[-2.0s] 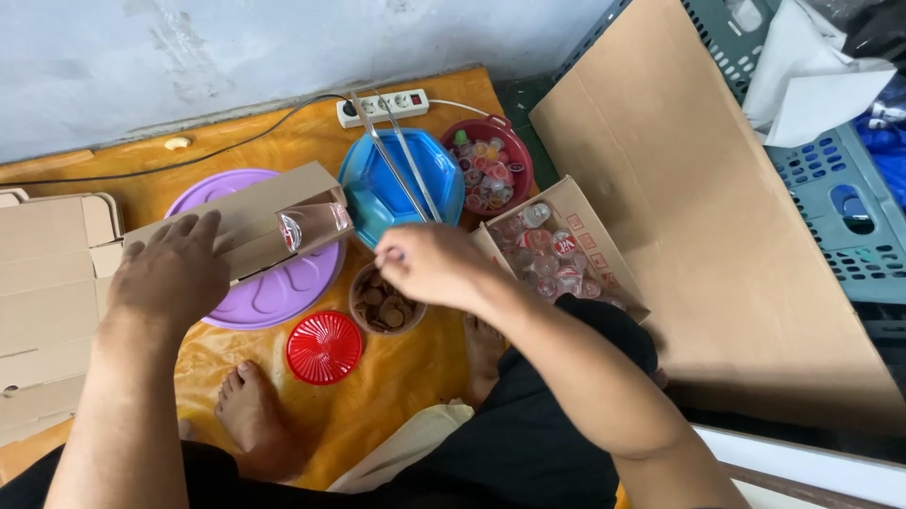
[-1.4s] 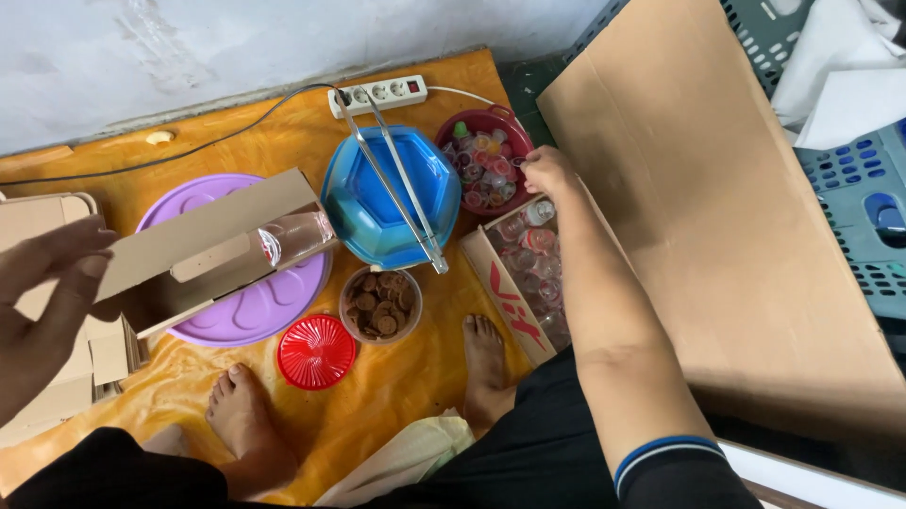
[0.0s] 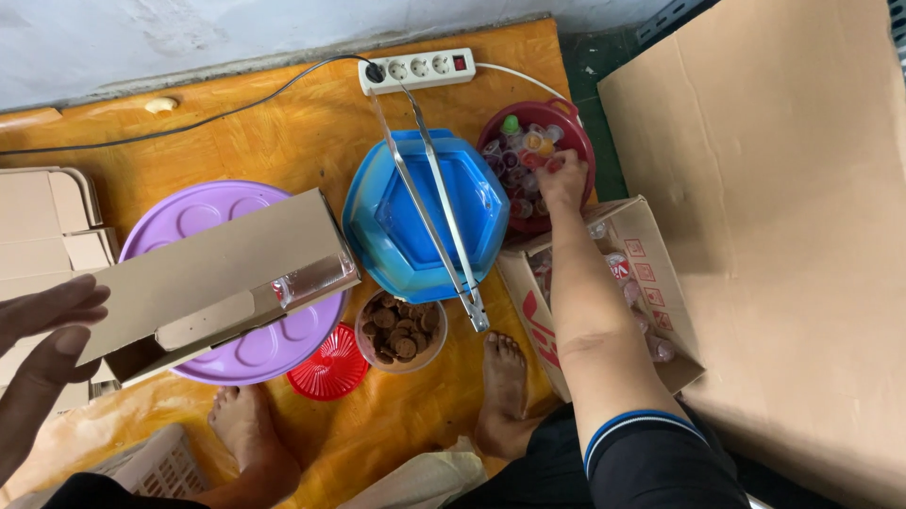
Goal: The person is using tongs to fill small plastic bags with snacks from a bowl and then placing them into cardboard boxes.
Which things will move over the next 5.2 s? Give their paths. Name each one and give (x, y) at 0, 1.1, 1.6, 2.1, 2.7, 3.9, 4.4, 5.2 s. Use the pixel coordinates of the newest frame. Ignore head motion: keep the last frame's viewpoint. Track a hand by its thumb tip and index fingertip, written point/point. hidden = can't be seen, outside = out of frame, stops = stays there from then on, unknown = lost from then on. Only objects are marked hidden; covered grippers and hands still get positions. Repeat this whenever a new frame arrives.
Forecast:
long folded cardboard box: (219, 290) (219, 290) (219, 290) (239, 277) (279, 237) (318, 200) (327, 194) (275, 202)
handful of small jelly cups: (539, 151) (533, 138) (532, 136) (537, 133) (349, 353) (232, 302) hidden hidden
left hand: (72, 330)/(88, 281) (101, 329)/(111, 283) (183, 367)/(164, 281) (162, 341)/(172, 271) (152, 290)/(182, 260) (145, 290)/(177, 258) (151, 312)/(183, 272) (155, 355)/(165, 266)
right hand: (539, 167)/(553, 159) (528, 148)/(537, 139) (526, 149)/(538, 139) (548, 136)/(554, 138) (382, 293)/(373, 280) (290, 248)/(299, 249) (355, 318)/(353, 288) (614, 339)/(589, 310)

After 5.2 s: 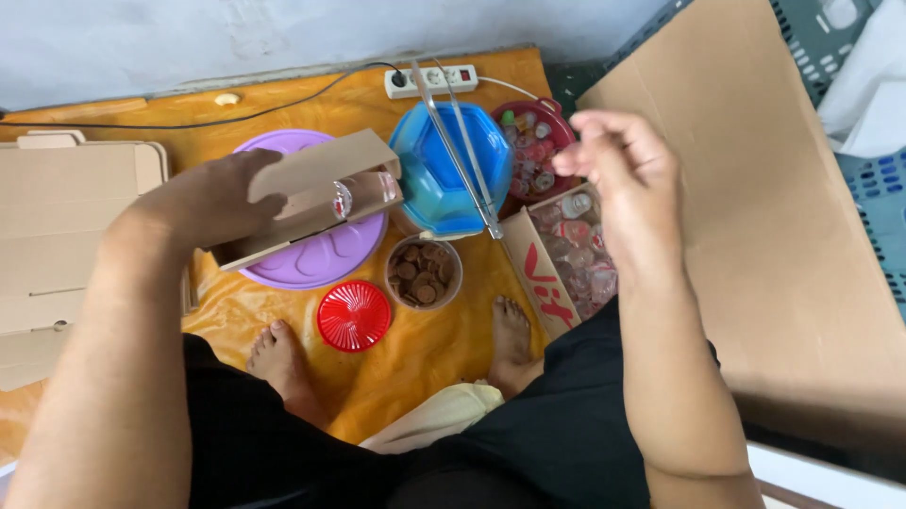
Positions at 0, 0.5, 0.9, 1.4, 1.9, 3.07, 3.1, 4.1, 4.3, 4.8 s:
long folded cardboard box: (304, 198) (277, 198) stops
small clear zip bag: hidden hidden (609, 388) (609, 388) (606, 389) (767, 251) (743, 235) (453, 103) (429, 111) (446, 162)
right hand: (590, 133)/(574, 124) (676, 223)/(675, 209) (699, 372)/(699, 370) (634, 390)/(648, 390) (626, 383)/(631, 389) (776, 274)/(784, 270) (752, 263)/(761, 256) (462, 130)/(447, 134) (462, 156)/(449, 155) (475, 156)/(474, 153)

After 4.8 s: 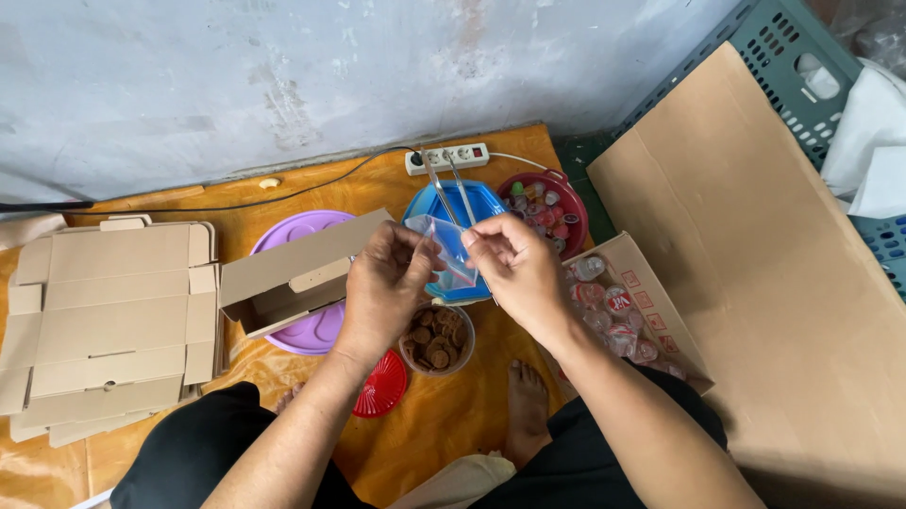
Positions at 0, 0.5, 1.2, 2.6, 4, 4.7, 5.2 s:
small clear zip bag: (443, 247) (446, 251) (421, 230) (308, 242) (302, 274) (327, 266) (346, 254)
round red lid: (379, 385) (379, 385) (379, 385) (372, 380) (431, 337) (422, 347) (428, 349)
metal tongs: (453, 198) (453, 198) (453, 198) (453, 198) (453, 198) (453, 198) (453, 230)
left hand: (429, 245)/(432, 249) (430, 271)/(431, 236) (420, 262)/(428, 226) (258, 233)/(262, 237) (257, 263)/(260, 260) (282, 256)/(286, 250) (305, 238)/(310, 238)
right hand: (468, 241)/(468, 238) (467, 247)/(472, 240) (464, 269)/(442, 252) (393, 395)/(413, 384) (408, 374)/(413, 348) (440, 345)/(463, 328) (474, 254)/(511, 235)

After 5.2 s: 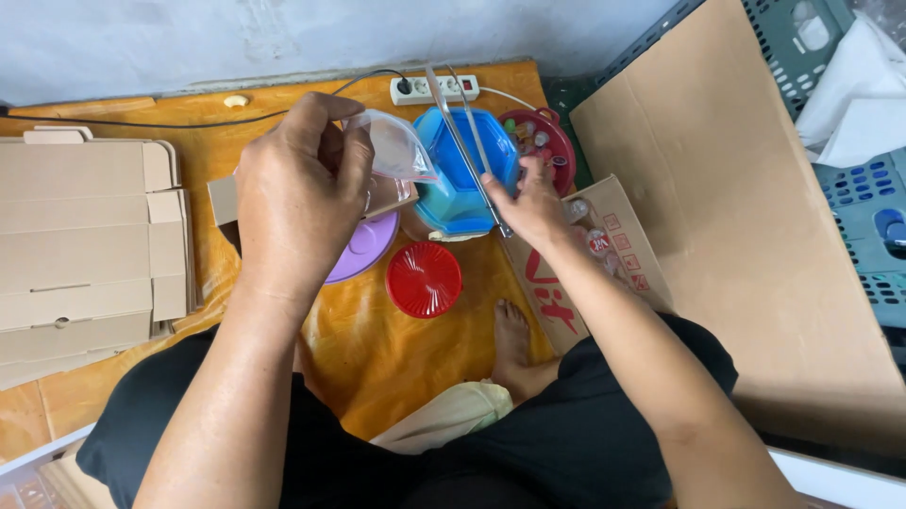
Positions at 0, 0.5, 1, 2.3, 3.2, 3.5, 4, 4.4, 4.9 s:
small clear zip bag: (395, 148) (430, 118) (411, 103) (398, 113) (417, 130) (424, 133) (455, 146) (482, 135) (462, 139)
metal tongs: (469, 148) (474, 127) (529, 105) (553, 69) (644, 171) (643, 113) (552, 177) (529, 195) (522, 190)
blue hexagonal lid: (463, 167) (463, 167) (462, 167) (485, 135) (590, 221) (609, 239) (625, 275) stops
left hand: (353, 125)/(358, 126) (394, 98)/(394, 97) (371, 84)/(375, 84) (358, 88)/(361, 94) (384, 107)/(383, 109) (394, 114)/(395, 111) (431, 128)/(433, 119) (454, 117)/(456, 108) (438, 121)/(437, 104)
right hand: (487, 177)/(520, 161) (495, 173)/(505, 167) (500, 148)/(531, 144) (540, 122)/(543, 145) (633, 204)/(637, 229) (638, 148)/(623, 160) (574, 211)/(573, 188) (540, 226)/(539, 205) (545, 215)/(539, 205)

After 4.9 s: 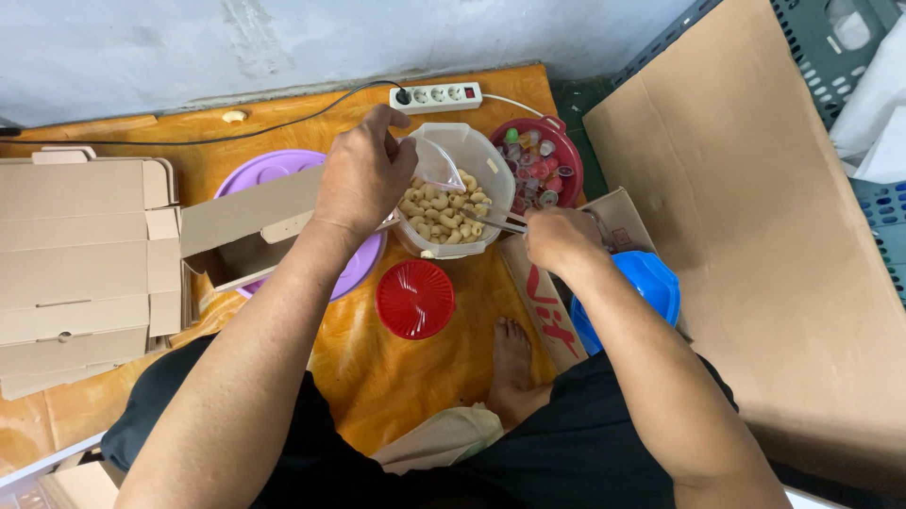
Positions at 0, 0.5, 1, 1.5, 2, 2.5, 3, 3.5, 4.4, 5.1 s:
metal tongs: (500, 219) (497, 219) (505, 217) (488, 214) (499, 211) (560, 175) (533, 190) (531, 199) (507, 208) (498, 206)
pale curved snack piece: hidden hidden hidden hidden hidden (475, 119) (437, 131) (437, 146) (435, 160) (428, 162)
left hand: (407, 147)/(407, 128) (408, 148)/(405, 136) (402, 140)/(399, 142) (406, 143)/(401, 144) (403, 141)/(398, 144) (399, 143)/(397, 150) (402, 141)/(402, 149) (420, 140)/(411, 149) (413, 141)/(408, 147) (412, 142)/(404, 146)
right hand: (533, 241)/(530, 228) (531, 238)/(531, 226) (542, 235)/(531, 213) (536, 244)/(519, 214) (542, 236)/(529, 215) (621, 228)/(609, 191) (618, 251)/(602, 205) (599, 253)/(590, 206) (533, 240)/(530, 210) (532, 228)/(529, 211)

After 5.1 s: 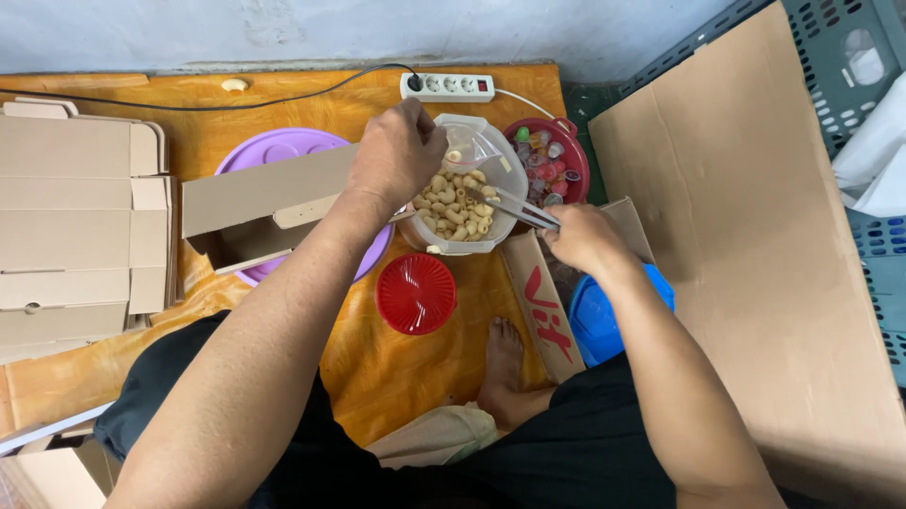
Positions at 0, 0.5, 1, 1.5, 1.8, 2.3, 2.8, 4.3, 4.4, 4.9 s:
metal tongs: (515, 206) (602, 173) (568, 198) (600, 165) (531, 212) (486, 203) (485, 202) (584, 204) (582, 202) (552, 184)
pale curved snack piece: (481, 191) (517, 120) (483, 145) hidden hidden hidden hidden hidden hidden hidden
pale curved snack pieces: hidden hidden hidden hidden hidden hidden (464, 193) (464, 152) hidden hidden
right hand: (548, 233)/(545, 215) (677, 245)/(664, 204) (650, 259)/(632, 217) (655, 233)/(656, 194) (562, 240)/(558, 207) (530, 233)/(520, 209) (526, 228)/(512, 212) (641, 260)/(627, 204) (642, 258)/(628, 202) (597, 229)/(592, 194)

